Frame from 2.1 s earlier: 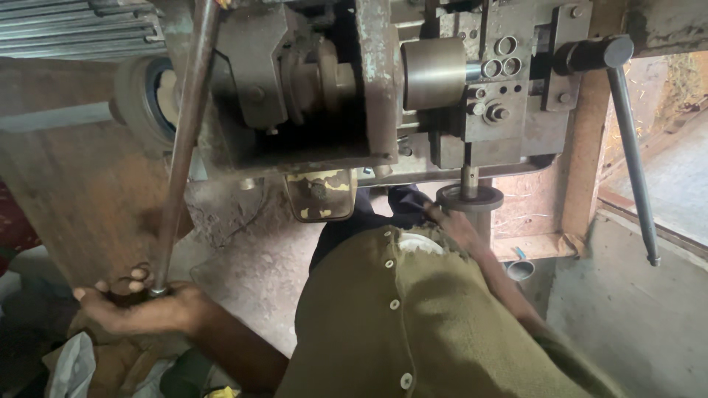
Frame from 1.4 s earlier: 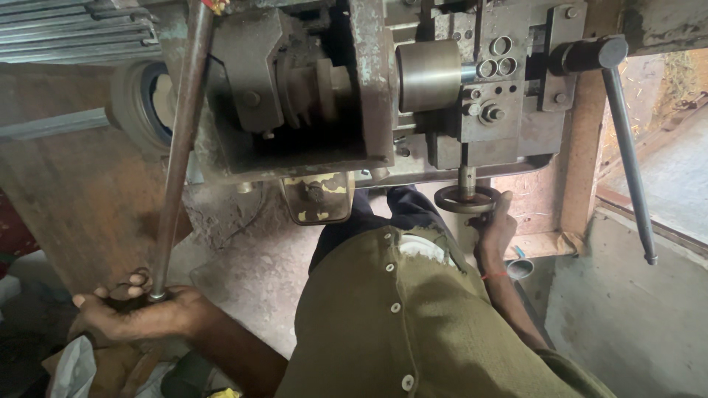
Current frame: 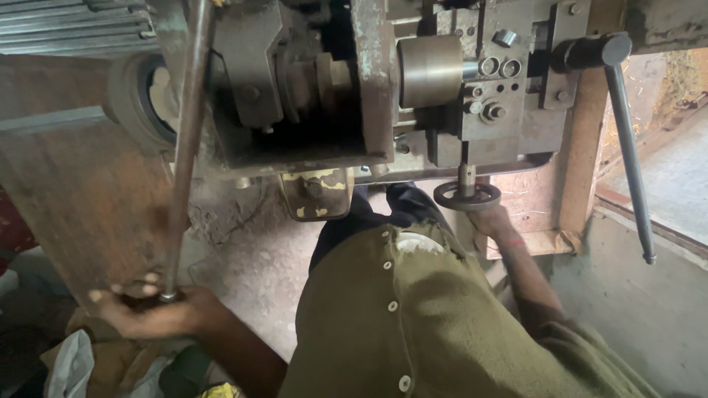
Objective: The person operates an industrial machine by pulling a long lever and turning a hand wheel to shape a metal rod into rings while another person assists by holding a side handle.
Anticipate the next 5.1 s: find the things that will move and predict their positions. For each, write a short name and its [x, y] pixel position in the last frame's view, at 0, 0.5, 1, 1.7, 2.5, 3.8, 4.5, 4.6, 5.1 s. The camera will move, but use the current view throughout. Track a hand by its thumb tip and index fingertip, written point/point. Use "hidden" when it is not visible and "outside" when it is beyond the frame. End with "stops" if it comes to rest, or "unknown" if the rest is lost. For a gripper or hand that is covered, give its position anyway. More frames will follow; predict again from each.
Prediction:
left hand: [140, 281]/[105, 299] [77, 303]/[98, 281] [125, 284]/[92, 296] [121, 292]/[90, 288] [103, 297]/[69, 284] [145, 289]/[97, 300] [131, 286]/[98, 289] [98, 296]/[72, 280] [75, 303]/[97, 283]
right hand: [454, 198]/[441, 191] [447, 204]/[450, 192] [517, 194]/[479, 195] [434, 196]/[438, 194] [432, 211]/[438, 200] [442, 209]/[447, 206] [456, 197]/[447, 189] [440, 199]/[439, 195] [441, 209]/[444, 202]

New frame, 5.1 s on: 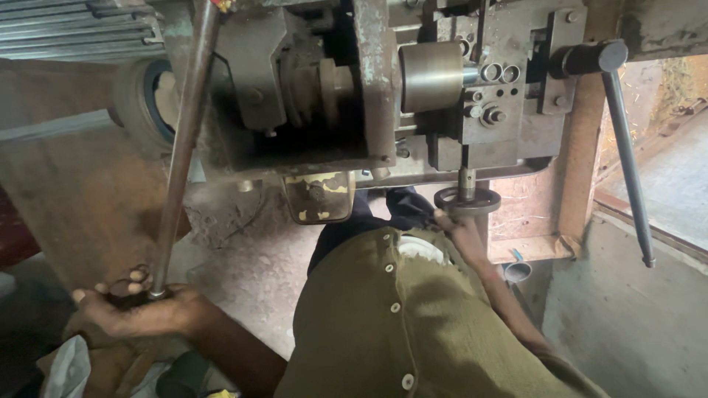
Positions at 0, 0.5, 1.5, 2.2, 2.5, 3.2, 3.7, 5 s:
left hand: [78, 302]/[99, 282] [79, 298]/[110, 287] [144, 282]/[105, 301] [190, 299]/[93, 310] [129, 288]/[90, 300] [89, 306]/[92, 281] [130, 283]/[92, 302] [123, 283]/[91, 299]
right hand: [441, 212]/[444, 206] [519, 197]/[482, 209] [438, 209]/[435, 198] [439, 211]/[439, 205] [498, 199]/[474, 202] [519, 194]/[482, 215] [479, 202]/[472, 204] [503, 198]/[477, 193]

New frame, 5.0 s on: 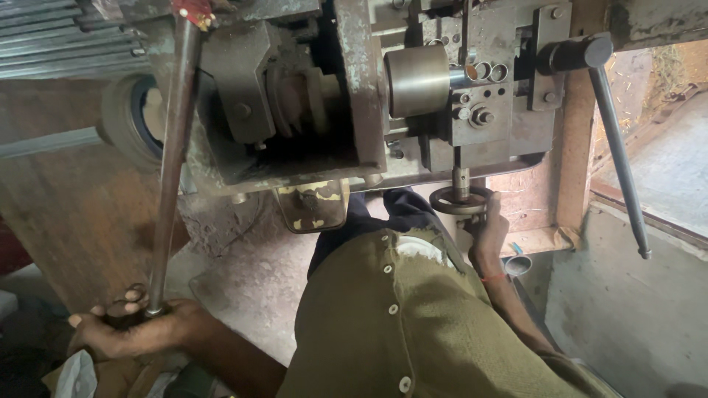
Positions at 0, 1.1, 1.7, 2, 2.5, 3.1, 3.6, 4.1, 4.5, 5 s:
long brown metal lever: [171, 164] [179, 160] [179, 162] [173, 165] [169, 162] [165, 169] [169, 164] [183, 166] [178, 167] [198, 168]
left hand: [119, 300]/[88, 318] [118, 294]/[75, 303] [136, 303]/[97, 323] [87, 330]/[77, 301] [119, 301]/[85, 318] [111, 299]/[75, 316] [111, 309]/[74, 309] [144, 302]/[105, 321] [140, 301]/[100, 317] [184, 300]/[150, 320]
right hand: [497, 195]/[472, 191] [458, 200]/[455, 202] [445, 199]/[444, 193] [480, 201]/[472, 201] [500, 196]/[473, 193] [515, 190]/[478, 210] [462, 202]/[460, 200] [453, 204]/[441, 196] [456, 220]/[447, 223] [440, 205]/[434, 199]

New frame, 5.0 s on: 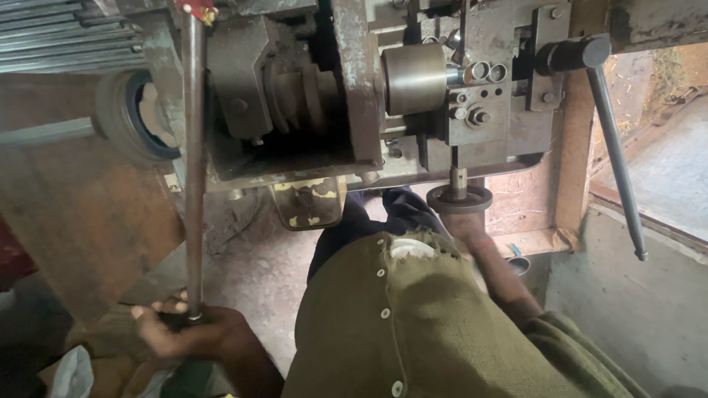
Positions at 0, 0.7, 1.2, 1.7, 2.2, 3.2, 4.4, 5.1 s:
long brown metal lever: [195, 166] [168, 168] [172, 168] [172, 168] [174, 170] [188, 170] [170, 170] [166, 166]
left hand: [181, 298]/[147, 317] [98, 315]/[56, 317] [81, 324]/[100, 308] [113, 311]/[88, 309] [103, 315]/[84, 303] [154, 296]/[116, 316] [80, 331]/[83, 305] [123, 303]/[87, 315]
right hand: [439, 204]/[432, 199] [428, 217]/[429, 227] [450, 208]/[449, 207] [513, 193]/[477, 210] [473, 201]/[456, 220] [427, 205]/[430, 203] [513, 192]/[476, 207] [443, 199]/[440, 194]

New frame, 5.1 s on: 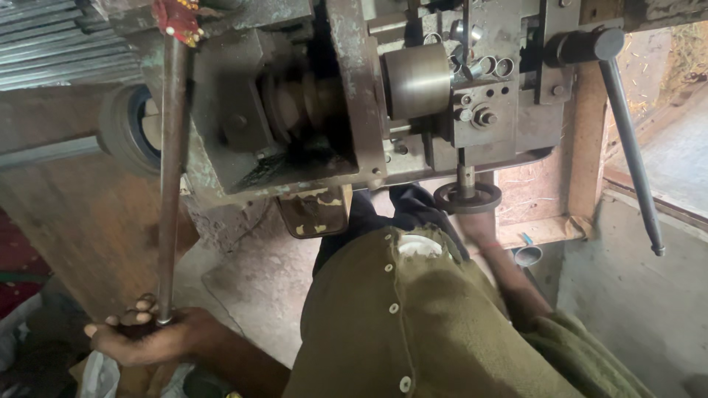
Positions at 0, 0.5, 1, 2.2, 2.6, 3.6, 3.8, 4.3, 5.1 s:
left hand: [136, 314]/[102, 328] [158, 306]/[118, 330] [124, 307]/[88, 322] [118, 333]/[100, 315] [125, 312]/[87, 323] [93, 339]/[105, 318] [93, 337]/[112, 319] [101, 339]/[120, 322] [99, 339]/[117, 323]
right hand: [452, 197]/[449, 190] [459, 204]/[451, 192] [478, 199]/[473, 196] [472, 203]/[470, 205] [486, 218]/[479, 226] [486, 206]/[477, 196] [434, 209]/[436, 202] [520, 195]/[484, 217] [454, 205]/[450, 198]

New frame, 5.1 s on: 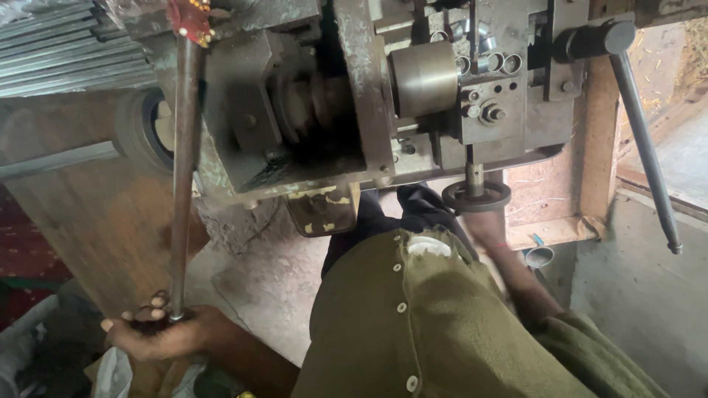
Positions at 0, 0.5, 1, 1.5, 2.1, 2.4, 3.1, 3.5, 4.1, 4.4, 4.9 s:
left hand: [111, 332]/[128, 316] [175, 302]/[133, 325] [140, 315]/[107, 311] [139, 307]/[106, 317] [119, 330]/[117, 308] [141, 312]/[112, 315] [105, 327]/[125, 310] [136, 326]/[115, 314] [138, 310]/[109, 310] [139, 312]/[107, 313] [151, 306]/[121, 326]
right hand: [461, 200]/[458, 193] [471, 202]/[462, 194] [489, 200]/[487, 186] [522, 191]/[491, 188] [497, 194]/[479, 216] [474, 196]/[469, 200] [449, 209]/[448, 201] [452, 203]/[453, 190] [530, 186]/[492, 190] [528, 185]/[494, 204] [493, 203]/[484, 209]

